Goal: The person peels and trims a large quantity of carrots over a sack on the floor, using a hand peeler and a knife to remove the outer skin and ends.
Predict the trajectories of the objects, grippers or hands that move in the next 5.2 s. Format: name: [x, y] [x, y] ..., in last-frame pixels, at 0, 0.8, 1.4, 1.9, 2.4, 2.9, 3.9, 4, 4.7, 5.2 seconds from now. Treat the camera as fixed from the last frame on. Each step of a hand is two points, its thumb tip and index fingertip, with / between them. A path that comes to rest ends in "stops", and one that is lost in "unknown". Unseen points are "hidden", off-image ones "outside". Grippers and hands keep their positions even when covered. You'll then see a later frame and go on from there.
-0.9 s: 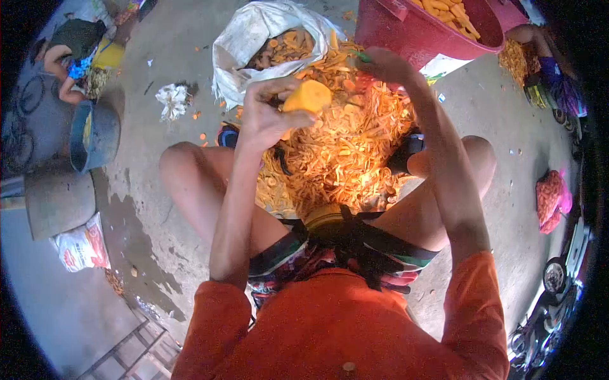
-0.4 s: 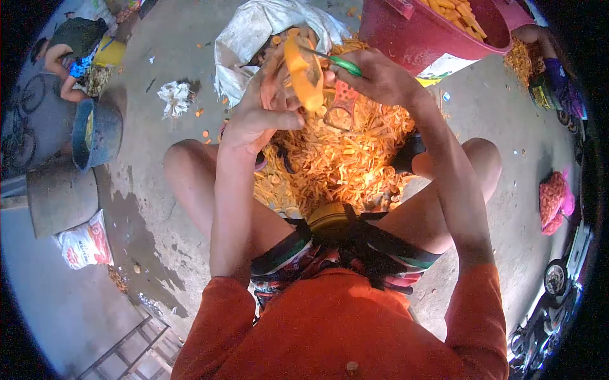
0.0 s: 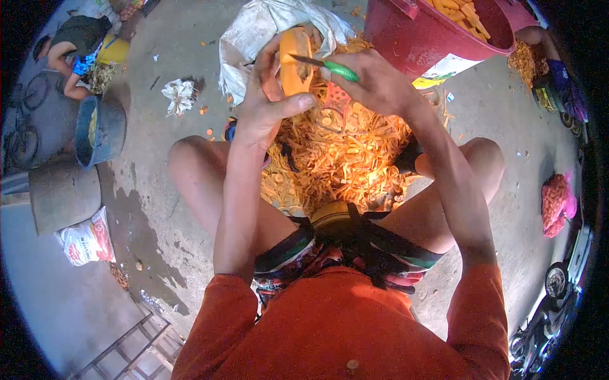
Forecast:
peeled yellow-orange carrot: [296, 65] [284, 65] [307, 89] [309, 94] [273, 84] [277, 85] [268, 82] [268, 83] [211, 81] hidden
green-handled knife: [326, 65] [358, 34] [391, 15] [346, 44] [302, 68] [299, 90] [294, 85] [291, 93] [318, 125] [369, 83]
red hand peeler: [335, 103] [361, 65] [381, 43] [322, 42] [269, 31] [269, 39] [258, 35] [259, 36] [189, 46] [270, 39]
left hand: [315, 102]/[291, 37] [289, 113]/[284, 30] [270, 111]/[312, 40] [292, 56]/[318, 62] [253, 51]/[273, 44] [252, 55]/[275, 48] [246, 50]/[270, 42] [240, 51]/[265, 44] [179, 66]/[194, 49] outside
right hand: [333, 80]/[329, 72] [363, 48]/[365, 43] [379, 20]/[382, 23] [354, 22]/[338, 32] [294, 136]/[298, 68] [282, 138]/[299, 92] [280, 137]/[304, 92] [276, 135]/[297, 91] [332, 150]/[330, 123] [389, 89]/[382, 82]

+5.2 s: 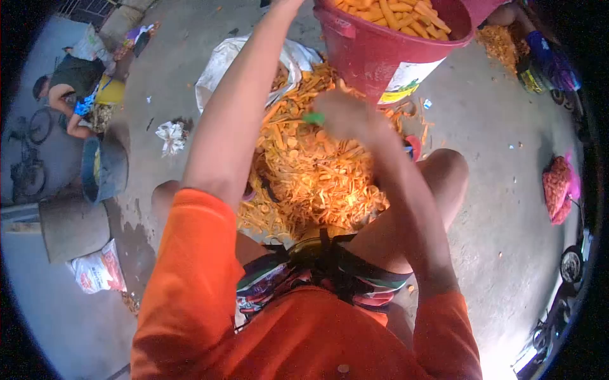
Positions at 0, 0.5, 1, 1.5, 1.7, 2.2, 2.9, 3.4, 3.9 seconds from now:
green-handled knife: [308, 118] [281, 58] [324, 90] [303, 69] [295, 64] [342, 55] [333, 74] [329, 85] [305, 90]
red hand peeler: [201, 107] [280, 101] [334, 120] [316, 92] [306, 103] [332, 98] [328, 106] [327, 117] [313, 124]
white woven sack of carrots: [266, 72] [266, 72] [252, 80] [241, 75] [211, 84] [232, 103] [237, 106] [231, 104] [231, 104]
unpeeled orange carrot: hidden hidden hidden hidden hidden hidden hidden [206, 115] [193, 107]
left hand: outside [281, 110]/[304, 122] [276, 72]/[269, 74] [227, 46]/[239, 40] [160, 62]/[182, 51] [264, 97]/[264, 97] [210, 113]/[210, 107] [208, 116]/[205, 110] [180, 101]/[189, 99]
right hand: [328, 119]/[322, 113] [275, 86]/[273, 79] [329, 92]/[342, 89] [310, 79]/[324, 76] [301, 79]/[315, 73] [329, 74]/[343, 73] [332, 86]/[333, 79] [329, 97]/[334, 89] [302, 108]/[315, 96]

